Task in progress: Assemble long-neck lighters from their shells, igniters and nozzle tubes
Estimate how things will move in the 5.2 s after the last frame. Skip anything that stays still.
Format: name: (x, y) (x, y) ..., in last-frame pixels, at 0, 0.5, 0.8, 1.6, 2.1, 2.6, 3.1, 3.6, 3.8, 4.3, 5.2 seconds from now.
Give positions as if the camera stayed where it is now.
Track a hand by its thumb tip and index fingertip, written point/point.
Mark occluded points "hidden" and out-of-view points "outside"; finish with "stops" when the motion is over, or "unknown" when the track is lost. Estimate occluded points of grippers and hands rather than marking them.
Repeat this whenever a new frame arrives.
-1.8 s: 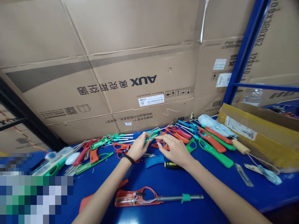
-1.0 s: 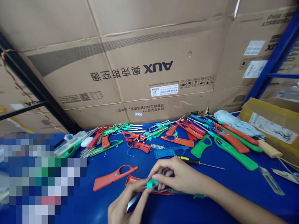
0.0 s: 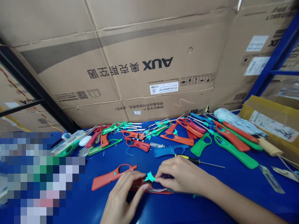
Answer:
red lighter body with metal nozzle: (154, 189) (150, 186) (151, 186) (151, 185) (150, 185) (149, 184) (150, 184) (149, 185) (149, 184) (148, 184) (145, 183)
small green plastic trigger: (150, 177) (155, 182) (154, 180) (154, 177) (153, 181) (154, 180) (154, 180) (154, 180) (154, 181) (153, 182) (151, 183)
left hand: (145, 188)/(144, 177) (146, 198)/(148, 185) (150, 195)/(153, 187) (149, 194)/(154, 189) (147, 193)/(157, 187) (145, 193)/(156, 186) (145, 195)/(153, 189) (146, 195)/(153, 189) (146, 194)/(153, 190) (146, 195)/(154, 188) (146, 197)/(153, 190)
right hand: (160, 180)/(157, 182) (165, 184)/(164, 188) (165, 181)/(164, 186) (164, 178)/(165, 184) (163, 180)/(163, 186) (162, 179)/(165, 183) (163, 180)/(167, 185) (162, 181)/(165, 184) (161, 182)/(164, 184) (160, 181)/(163, 184) (165, 184)/(159, 186)

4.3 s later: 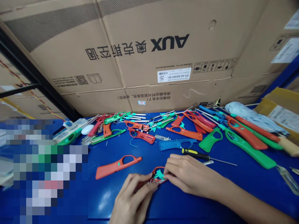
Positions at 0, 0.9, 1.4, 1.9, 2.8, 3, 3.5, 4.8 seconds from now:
left hand: (151, 188)/(160, 182) (151, 189)/(159, 183) (151, 189)/(158, 183) (151, 190)/(158, 183) (151, 190)/(159, 183) (151, 190)/(159, 185) (152, 189)/(152, 189) (153, 187)/(150, 192)
right hand: (166, 175)/(169, 178) (171, 178)/(164, 180) (171, 177)/(165, 182) (166, 175)/(163, 179) (170, 179)/(161, 180) (167, 184)/(161, 181) (169, 184)/(154, 174) (166, 174)/(165, 176)

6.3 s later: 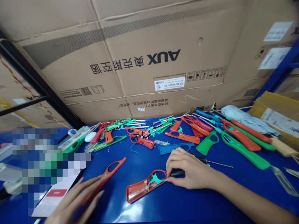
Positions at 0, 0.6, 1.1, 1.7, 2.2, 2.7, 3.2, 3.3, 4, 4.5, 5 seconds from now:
red lighter body with metal nozzle: (151, 184) (158, 179) (158, 179) (157, 179) (156, 179) (157, 179) (157, 178) (157, 179) (150, 186) (146, 184) (145, 186)
red lighter shell cover: hidden (105, 177) (105, 177) (105, 177) (105, 177) (105, 177) (105, 177) (105, 177) (105, 177) (106, 176) (96, 176)
small green plastic trigger: (156, 179) (158, 179) (158, 179) (157, 178) (156, 177) (157, 178) (155, 177) (155, 177) (148, 183) stops
black and yellow screwdriver: (201, 160) (201, 160) (201, 160) (201, 160) (201, 160) (201, 160) (208, 155) (205, 152) (192, 156) stops
right hand: (168, 180)/(170, 179) (168, 177)/(169, 177) (169, 177)/(168, 177) (167, 176)/(167, 177) (169, 174)/(168, 174) (174, 172)/(167, 173) (175, 171)/(171, 172) (175, 173)/(170, 174) (176, 192)/(169, 191) (174, 188)/(168, 188) (172, 186)/(168, 187)

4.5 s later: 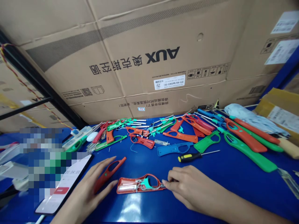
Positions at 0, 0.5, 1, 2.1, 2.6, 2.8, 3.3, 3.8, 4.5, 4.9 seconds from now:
red lighter shell cover: (106, 176) (97, 176) (110, 170) (138, 186) stops
left hand: (115, 183)/(117, 162) (92, 193)/(97, 178) (103, 183)/(111, 168) (128, 197)/(135, 181) (129, 198)/(136, 181) (129, 198)/(137, 182) (127, 199)/(136, 180) (129, 198)/(137, 180) stops
right hand: (173, 190)/(167, 190) (172, 187)/(167, 188) (171, 186)/(165, 187) (170, 183)/(168, 182) (172, 184)/(169, 185) (172, 184)/(169, 185) (172, 183)/(170, 186) stops

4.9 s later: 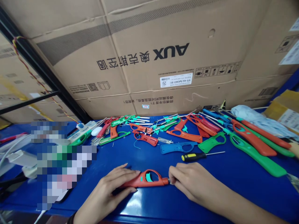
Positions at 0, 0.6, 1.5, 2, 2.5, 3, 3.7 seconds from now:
red lighter body with metal nozzle: (147, 182) (149, 180) (149, 176) (154, 173) (155, 175) (157, 179) (172, 187)
red lighter shell cover: (142, 180) (143, 177) (144, 173) (150, 170) (151, 173) (153, 177) (166, 186)
small green plastic trigger: (149, 177) (150, 175) (151, 171) (158, 169) (157, 170) hidden hidden
left hand: (133, 190)/(140, 175) (136, 185)/(143, 172) (141, 180)/(146, 168) (147, 177)/(153, 166) (145, 183)/(150, 167) (147, 187)/(149, 175) (181, 189)/(175, 199)
right hand: (176, 181)/(174, 184) (177, 179)/(174, 183) (173, 179)/(171, 179) (169, 177)/(162, 177) (168, 180)/(166, 177) (170, 180)/(167, 179) (175, 164)/(180, 178)

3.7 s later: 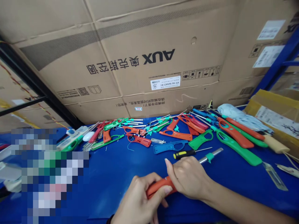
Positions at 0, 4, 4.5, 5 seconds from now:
red lighter body with metal nozzle: (164, 185) (145, 193) (142, 185) (147, 180)
red lighter shell cover: (158, 185) (143, 203) (137, 187) (143, 183)
small green plastic trigger: hidden (139, 188) (143, 182) (150, 176)
left hand: (171, 186)/(167, 197) (144, 188)/(155, 197) (145, 168)/(134, 197) (116, 143)/(112, 146)
right hand: (165, 163)/(172, 176) (150, 166)/(147, 163) (218, 138)/(215, 135) (172, 132)/(171, 134)

